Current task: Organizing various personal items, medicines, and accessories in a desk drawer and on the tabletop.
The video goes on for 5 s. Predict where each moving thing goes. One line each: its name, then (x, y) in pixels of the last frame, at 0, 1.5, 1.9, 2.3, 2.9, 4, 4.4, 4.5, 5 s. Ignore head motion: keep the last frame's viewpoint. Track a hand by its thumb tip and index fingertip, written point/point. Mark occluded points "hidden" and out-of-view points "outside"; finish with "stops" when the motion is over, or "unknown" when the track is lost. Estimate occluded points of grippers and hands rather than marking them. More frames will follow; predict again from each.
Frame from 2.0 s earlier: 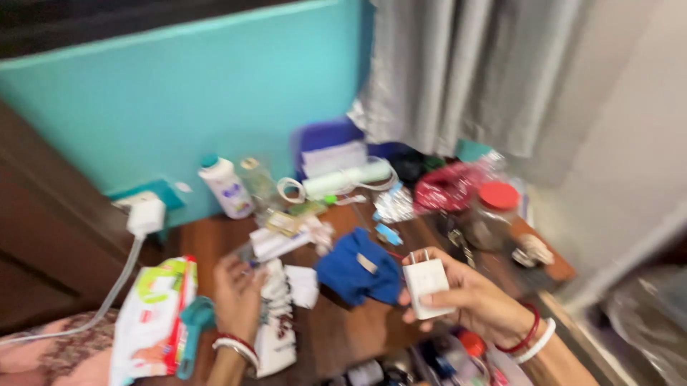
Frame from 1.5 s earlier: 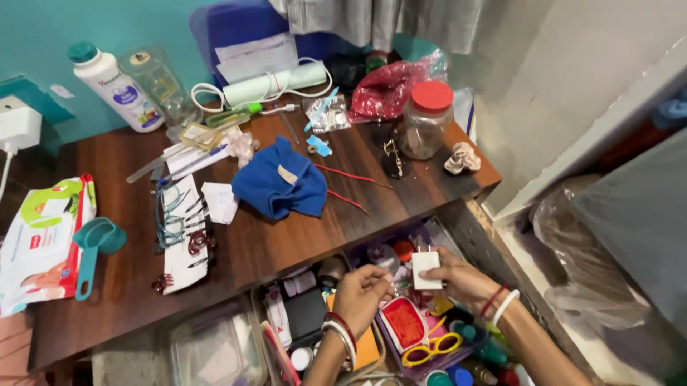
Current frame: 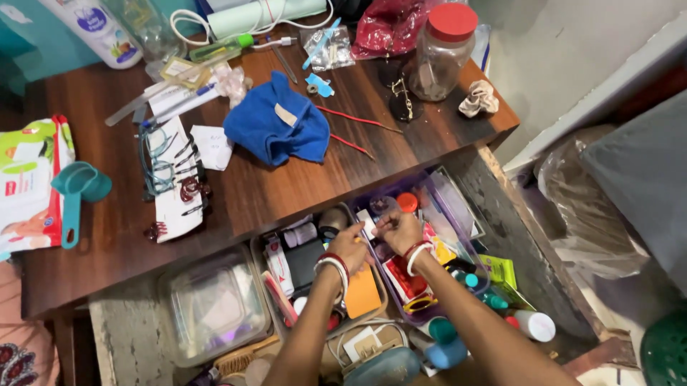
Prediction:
small green-capped bottle: (220, 49) (220, 49) (220, 49) (220, 49) (220, 49) (220, 49) (207, 58) (216, 58) (403, 196)
small black tube: hidden hidden hidden hidden (205, 36) (219, 11) (225, 9) (253, 22) (455, 115)
left hand: (362, 244)/(364, 224) (194, 156)/(164, 120) (197, 140)/(174, 124) (198, 154)/(171, 133) (199, 156)/(164, 124) (203, 139)/(159, 115) (188, 138)/(151, 113) (178, 136)/(143, 111) (431, 202)/(419, 171)
right hand: (375, 232)/(380, 227) (156, 76)/(164, 67) (115, 92)/(115, 72) (130, 113)/(116, 112) (183, 52)/(182, 49) (207, 30)/(211, 13) (206, 30)/(221, 29) (218, 19)/(232, 27) (432, 164)/(433, 165)

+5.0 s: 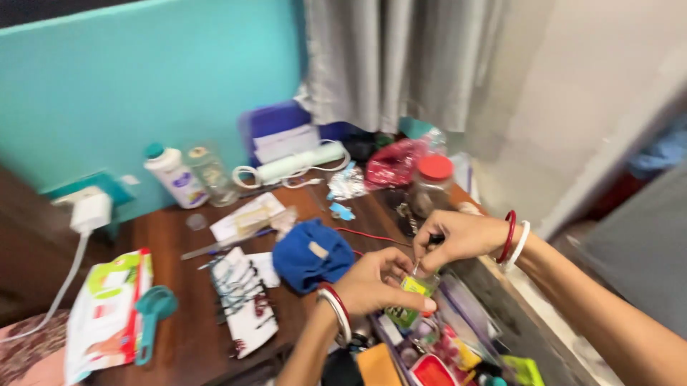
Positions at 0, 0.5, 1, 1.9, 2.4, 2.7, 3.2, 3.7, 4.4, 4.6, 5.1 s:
small green-capped bottle: (409, 300) (490, 255) (476, 243) (437, 238) (417, 242) (403, 245) (391, 246) (385, 245) (521, 208) (633, 255) outside
small black tube: (436, 238) (485, 263) (553, 297) (539, 282) (519, 276) (505, 277) hidden hidden (614, 182) outside hidden
left hand: (426, 304)/(417, 280) (456, 269)/(482, 253) (432, 261)/(480, 234) (402, 264)/(457, 229) (392, 271)/(446, 240) (381, 277)/(430, 242) (361, 281)/(398, 252) (350, 281)/(383, 248) (521, 238)/(530, 222) (644, 285)/(642, 263) outside/(674, 376)
right hand: (425, 274)/(427, 274) (527, 243)/(501, 245) (496, 295)/(494, 269) (471, 269)/(477, 245) (455, 264)/(466, 248) (447, 263)/(458, 248) (438, 273)/(431, 236) (432, 264)/(420, 229) (548, 187)/(535, 172) outside outside

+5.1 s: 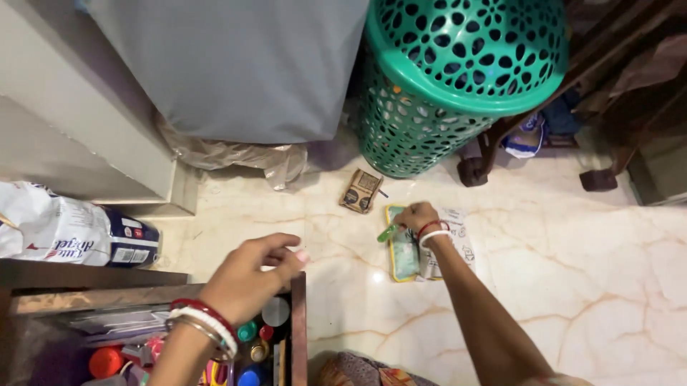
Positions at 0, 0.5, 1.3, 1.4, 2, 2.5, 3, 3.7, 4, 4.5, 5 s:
small green-capped bottle: (390, 231) (353, 223) hidden hidden hidden hidden hidden hidden hidden hidden hidden
small black tube: hidden hidden (224, 267) (131, 330) hidden hidden hidden hidden hidden hidden hidden
left hand: (305, 257)/(299, 244) (277, 249)/(278, 243) (121, 368)/(143, 333) outside/(86, 383) outside outside outside outside outside unknown
right hand: (393, 217)/(398, 221) (395, 234)/(396, 231) (206, 292)/(194, 279) (124, 366)/(92, 358) outside outside outside outside outside unknown

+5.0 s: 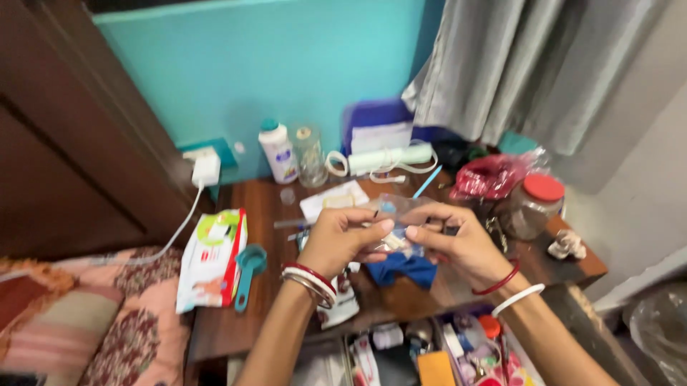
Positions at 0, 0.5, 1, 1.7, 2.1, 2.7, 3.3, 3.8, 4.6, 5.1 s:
small black tube: (450, 229) (421, 287) (428, 284) hidden hidden hidden hidden hidden hidden hidden
small clear plastic pouch: (395, 227) (378, 290) (379, 286) (367, 374) outside outside outside outside (385, 383) (345, 381)
left hand: (385, 227)/(393, 225) (355, 287)/(361, 277) (364, 292)/(371, 284) (362, 360)/(364, 356) outside/(350, 361) outside/(358, 380) outside/(384, 369) outside outside outside
right hand: (412, 232)/(406, 228) (389, 298)/(374, 279) (392, 285)/(382, 284) (379, 377)/(382, 372) outside outside outside outside (383, 384)/(389, 385) outside/(346, 385)

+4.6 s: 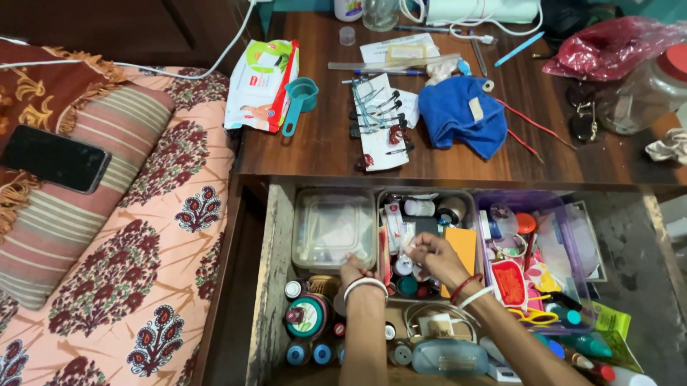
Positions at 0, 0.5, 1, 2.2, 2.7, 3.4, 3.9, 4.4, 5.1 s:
small black tube: hidden hidden hidden (410, 234) (542, 249) hidden hidden hidden hidden
small clear plastic pouch: (409, 247) (369, 238) hidden hidden hidden hidden hidden hidden hidden
blue cloth: (463, 115) (463, 115) (463, 115) (463, 115) (463, 115) (500, 118) outside (408, 27) (345, 109)
left hand: (347, 253)/(357, 266) (337, 262)/(341, 271) (348, 260)/(352, 273) (367, 263)/(370, 219) (469, 249)/(463, 234) (522, 120)/(511, 80) outside outside (357, 71)/(368, 67)
right hand: (406, 248)/(410, 251) (367, 247)/(367, 243) (376, 246)/(376, 230) (423, 208)/(400, 212) (542, 263)/(538, 230) (614, 159)/(612, 150) (605, 139)/(618, 136) (614, 121)/(636, 109) (554, 229)/(555, 230)

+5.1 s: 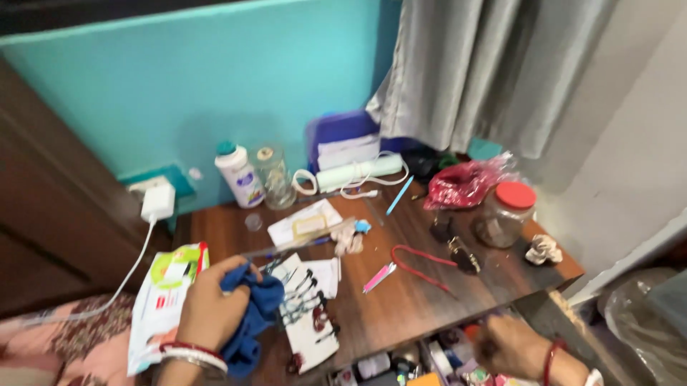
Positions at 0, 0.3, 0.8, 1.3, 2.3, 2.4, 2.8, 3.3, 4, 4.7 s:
blue cloth: (249, 313) (248, 327) (329, 241) (378, 325) outside outside outside outside outside outside
white card of hair clips: (304, 312) (304, 312) (304, 312) (302, 313) (546, 375) (551, 384) outside outside (542, 380) (524, 382)
left hand: (246, 288)/(257, 279) (245, 300)/(243, 289) (283, 255)/(272, 248) (274, 298)/(266, 307) (545, 368)/(536, 368) (557, 374)/(544, 372) outside outside (513, 361)/outside outside
right hand: (481, 353)/(483, 352) (446, 361)/(438, 345) (324, 243)/(331, 228) (363, 296)/(367, 300) outside outside outside outside/(512, 376) outside outside/(547, 379)

